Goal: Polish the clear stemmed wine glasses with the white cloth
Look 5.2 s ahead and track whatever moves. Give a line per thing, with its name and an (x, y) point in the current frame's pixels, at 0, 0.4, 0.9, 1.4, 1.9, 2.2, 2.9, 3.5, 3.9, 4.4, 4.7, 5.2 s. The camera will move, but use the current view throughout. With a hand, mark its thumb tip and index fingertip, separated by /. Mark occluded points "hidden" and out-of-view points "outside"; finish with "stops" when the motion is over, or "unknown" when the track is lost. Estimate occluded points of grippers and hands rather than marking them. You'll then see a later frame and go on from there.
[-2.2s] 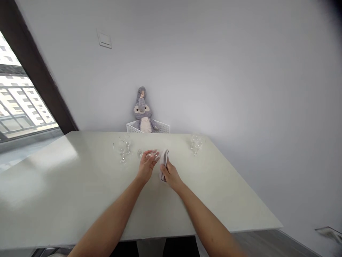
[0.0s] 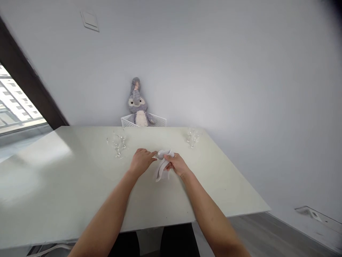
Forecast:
white cloth: (164, 164) (169, 154) (162, 157) (163, 155) (155, 164) (148, 170) (156, 159) (151, 172) (158, 171) stops
clear stemmed wine glass: (160, 156) (161, 153) (161, 158) (163, 149) (164, 148) (149, 153) (147, 154) (139, 151) (162, 162) (196, 143) (199, 144) (197, 141)
left hand: (156, 158)/(158, 153) (152, 157)/(152, 153) (159, 163)/(159, 160) (159, 156)/(156, 147) (160, 161)/(158, 149) (153, 152)/(157, 147) (149, 148)/(145, 147) (150, 153)/(137, 145) (168, 169)/(157, 153) (166, 165)/(165, 153) (161, 158)/(159, 152) (123, 158)/(122, 159)
right hand: (165, 155)/(162, 158) (170, 155)/(168, 157) (165, 155)/(162, 155) (167, 153)/(162, 151) unknown

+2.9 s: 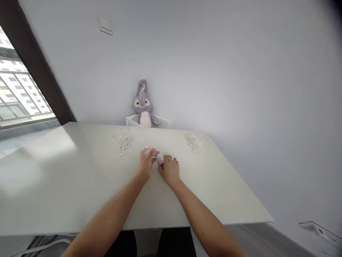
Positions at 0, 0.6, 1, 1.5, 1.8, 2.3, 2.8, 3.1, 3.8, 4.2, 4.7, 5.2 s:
white cloth: (162, 159) (157, 171) (164, 170) (164, 170) (164, 170) (164, 170) (154, 173) (163, 165) (184, 160) (180, 148) (165, 167) (163, 165)
clear stemmed wine glass: (151, 153) (145, 150) (166, 163) (199, 147) (202, 148) (201, 145) (203, 148) stops
clear stemmed wine glass: (122, 143) (122, 143) (122, 143) (122, 143) (122, 143) (122, 143) (122, 145) (123, 144) (153, 148) (156, 150) (157, 154) (159, 155)
left hand: (153, 148)/(149, 147) (155, 153)/(143, 144) (171, 170)/(161, 153) (169, 166)/(168, 155) (164, 159)/(163, 153) (128, 156)/(126, 157) (114, 148)/(120, 148) (117, 146)/(123, 147) (150, 147)/(149, 146) (156, 150)/(154, 147) (161, 154)/(163, 149) (159, 152)/(163, 149)
right hand: (163, 165)/(163, 160) (157, 166)/(157, 165) (163, 162)/(162, 157) (198, 153)/(199, 153) (201, 154)/(201, 155) (200, 152)/(200, 148) (161, 173)/(157, 166) (166, 158)/(167, 164) (195, 149)/(195, 150) (176, 154)/(178, 151) (165, 159)/(162, 158) (161, 162)/(159, 161)

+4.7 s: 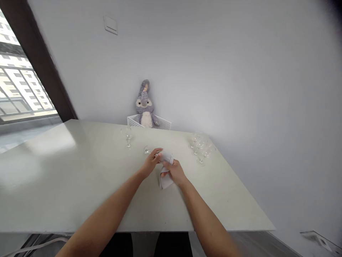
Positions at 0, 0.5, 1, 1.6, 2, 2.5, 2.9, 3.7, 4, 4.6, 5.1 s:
white cloth: (166, 170) (165, 168) (166, 166) (169, 170) (177, 162) (164, 156) (171, 160) (163, 168) (164, 166) (170, 156) (155, 176)
clear stemmed wine glass: (158, 155) (160, 156) (161, 156) (165, 157) (165, 158) (163, 158) (173, 157) (167, 151) (156, 154) (152, 150) (151, 151)
left hand: (162, 155)/(164, 150) (160, 153)/(164, 151) (158, 153)/(162, 152) (162, 163)/(162, 154) (159, 162)/(155, 165) (160, 163)/(156, 165) (167, 165)/(166, 153) (164, 155)/(158, 145) (160, 152)/(156, 148) (154, 149)/(148, 144) (160, 158)/(147, 146)
right hand: (165, 161)/(163, 160) (161, 163)/(160, 162) (161, 163)/(160, 161) (167, 162)/(164, 160) (179, 164)/(174, 162) (164, 162)/(160, 157) (179, 152)/(174, 152) (166, 159)/(165, 163) (162, 164)/(163, 162) (169, 158)/(170, 153) (163, 162)/(164, 163)

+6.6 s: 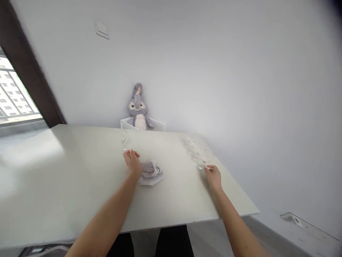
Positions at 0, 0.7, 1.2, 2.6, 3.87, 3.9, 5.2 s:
white cloth: (151, 173) (146, 172) (166, 159) (156, 163) (162, 164) stops
clear stemmed wine glass: (124, 140) (124, 140) (133, 144) (153, 153) (156, 154) (156, 154) (160, 159)
left hand: (131, 151)/(132, 151) (114, 143)/(122, 141) (125, 142)/(131, 144) (155, 152)/(158, 149) (160, 159)/(160, 149) (160, 158)/(160, 149) (158, 162)/(158, 156)

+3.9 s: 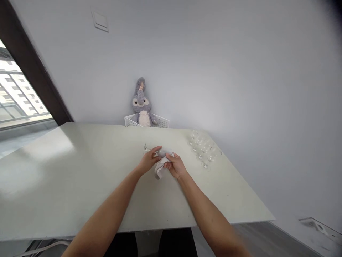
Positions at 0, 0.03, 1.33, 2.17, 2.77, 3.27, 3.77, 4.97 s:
white cloth: (162, 163) (162, 164) (165, 162) (166, 157) (167, 150) (162, 160) (155, 157) (154, 175)
clear stemmed wine glass: (158, 152) (158, 152) (162, 157) (165, 161) (166, 147) (153, 149) (140, 150) (152, 153)
left hand: (161, 157)/(161, 147) (161, 157)/(161, 147) (159, 161)/(160, 154) (161, 162)/(159, 160) (163, 159)/(164, 154) unknown
right hand: (166, 153)/(165, 154) (165, 154)/(164, 154) (166, 163)/(162, 161) (168, 152)/(165, 154) (167, 153)/(166, 149) (159, 159)/(160, 155) (154, 164)/(150, 161) (157, 163)/(158, 157)

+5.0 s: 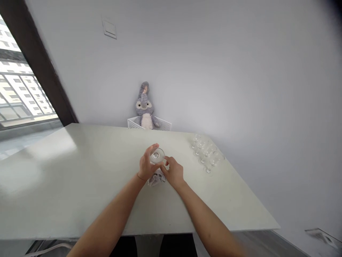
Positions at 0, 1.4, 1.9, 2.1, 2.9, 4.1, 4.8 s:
white cloth: (157, 178) (158, 177) (161, 176) (168, 186) (179, 195) (177, 146) (100, 176)
clear stemmed wine glass: (157, 156) (223, 170) stops
left hand: (164, 165)/(153, 147) (164, 161)/(165, 161) (167, 163)/(166, 166) (173, 171)/(172, 171) (169, 173)/(168, 157) (118, 209)/(124, 201) (111, 214)/(116, 204)
right hand: (160, 166)/(161, 160) (216, 179)/(217, 183) (196, 196)/(192, 196) (175, 185)/(173, 181) (205, 198)/(200, 188) (170, 148)/(172, 143) (94, 196)/(89, 182)

